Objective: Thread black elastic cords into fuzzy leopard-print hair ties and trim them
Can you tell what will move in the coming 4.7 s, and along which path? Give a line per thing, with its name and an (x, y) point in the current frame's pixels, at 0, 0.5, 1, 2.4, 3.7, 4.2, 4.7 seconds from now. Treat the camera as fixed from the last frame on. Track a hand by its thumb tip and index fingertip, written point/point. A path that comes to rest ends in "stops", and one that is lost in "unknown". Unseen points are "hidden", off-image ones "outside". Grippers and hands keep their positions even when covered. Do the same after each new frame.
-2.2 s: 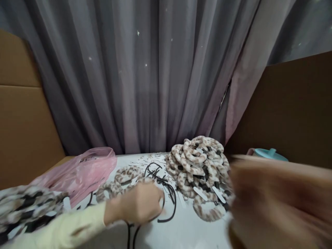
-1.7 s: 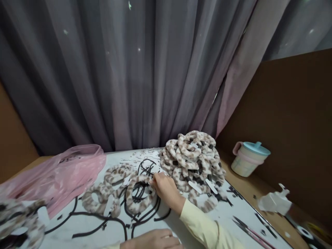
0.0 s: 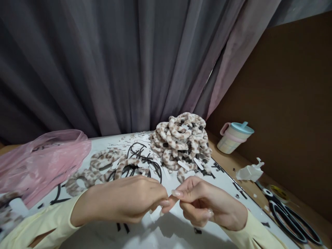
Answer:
fuzzy leopard-print hair tie: (131, 168) (132, 176) (132, 174) hidden (132, 229) (126, 202) (140, 230)
small white label tag: (169, 197) (168, 202) (170, 198) (155, 211) (159, 207) (158, 207) (160, 204)
left hand: (157, 200)/(161, 213) (136, 176)/(133, 182) (142, 185)/(136, 186) unknown
right hand: (173, 194)/(163, 214) (174, 200)/(178, 206) (172, 181)/(176, 201) (165, 210)/(157, 210) (162, 217)/(153, 225) (162, 215)/(155, 227) (167, 212)/(156, 218)

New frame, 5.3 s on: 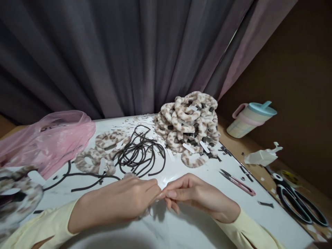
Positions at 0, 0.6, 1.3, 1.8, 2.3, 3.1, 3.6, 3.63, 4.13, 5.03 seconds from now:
fuzzy leopard-print hair tie: (143, 206) (142, 204) (140, 207) (144, 204) (140, 212) (144, 195) (146, 191) (148, 188) (154, 186) (147, 213)
small white label tag: (162, 184) (163, 180) (163, 183) (164, 179) (161, 188) (159, 189) (157, 222) (159, 219) hidden hidden
left hand: (148, 194)/(150, 201) (149, 189)/(152, 196) (152, 195)/(149, 200) (157, 188)/(155, 195) (159, 199)/(154, 207) (160, 178)/(150, 184) (150, 148)/(150, 155) (150, 151)/(149, 156) (140, 187)/(143, 191) (138, 208)/(138, 209)
right hand: (168, 194)/(158, 198) (170, 186)/(160, 189) (169, 194)/(158, 197) (170, 186)/(159, 188) (165, 197)/(156, 202) (164, 193)/(169, 196) (144, 210)/(150, 214) (146, 206)/(152, 210) (164, 184)/(153, 191) (160, 159)/(161, 161)

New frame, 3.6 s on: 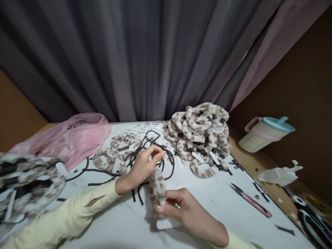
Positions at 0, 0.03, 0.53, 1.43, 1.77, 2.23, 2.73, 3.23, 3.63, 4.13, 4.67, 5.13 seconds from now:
fuzzy leopard-print hair tie: (158, 192) (160, 190) (164, 190) (155, 217) (158, 205) (154, 208) (152, 210) (164, 206) (163, 204) (164, 202) stops
black elastic cord: hidden hidden hidden hidden (137, 159) (176, 178) (160, 177) (171, 172) (169, 177) (170, 175) (170, 182) (169, 184)
left hand: (163, 153)/(162, 159) (163, 155)/(161, 160) (150, 189)/(152, 194) (147, 210)/(146, 212) (148, 211)/(146, 210) (148, 207)/(146, 206) (154, 193)/(155, 188) (174, 185)/(166, 184) (169, 174)/(167, 181) (172, 179)/(168, 184) (166, 189)/(168, 186) (166, 187)/(170, 187)
right hand: (157, 210)/(160, 216) (159, 206)/(162, 213) (177, 187)/(164, 194) (170, 165)/(171, 167) (138, 160)/(135, 143) (164, 154)/(160, 156) (165, 180)/(162, 172) (178, 166)/(173, 167) (174, 176)/(170, 181) (175, 177)/(170, 183) (176, 172)/(168, 177) (171, 177)/(163, 181)

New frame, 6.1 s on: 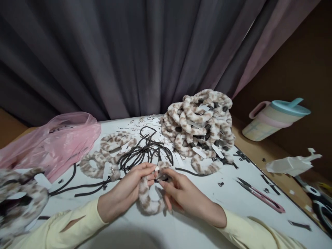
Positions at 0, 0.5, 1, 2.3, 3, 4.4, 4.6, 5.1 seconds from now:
fuzzy leopard-print hair tie: (154, 190) (154, 191) (159, 179) (177, 199) (173, 202) (154, 181) (154, 179) (157, 184)
black elastic cord: (174, 173) (165, 177) (161, 175) (177, 181) (164, 188) (156, 175) (158, 175) (159, 177)
left hand: (159, 168)/(155, 171) (161, 167)/(158, 174) (155, 175)/(160, 168) (167, 212)/(177, 212) (161, 213)/(179, 207) (156, 163)/(155, 168) (153, 165)/(157, 165) (156, 169)/(159, 173)
right hand: (158, 181)/(154, 176) (160, 180)/(154, 181) (164, 175)/(169, 183) (189, 167)/(184, 154) (172, 197)/(173, 209) (157, 180)/(162, 190) (160, 183)/(171, 198) (179, 183)/(169, 189)

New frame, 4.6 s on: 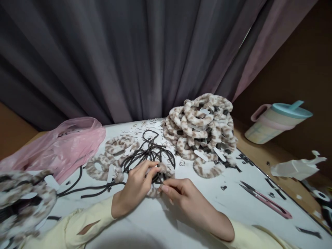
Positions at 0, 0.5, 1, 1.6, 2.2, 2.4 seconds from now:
fuzzy leopard-print hair tie: (157, 181) (159, 186) (171, 205) (161, 191) (169, 172) (170, 173)
black elastic cord: (160, 178) (161, 180) (170, 184) (160, 167) (171, 175) (171, 175)
left hand: (156, 167)/(159, 168) (158, 171)/(161, 176) (166, 190)/(168, 198) (162, 163)/(158, 170) (169, 157)/(168, 155) (165, 160)/(169, 160)
right hand: (162, 185)/(173, 200) (181, 185)/(171, 191) (175, 177)/(173, 189) (170, 180)/(166, 180) (169, 172)/(180, 187) (171, 178)/(177, 192)

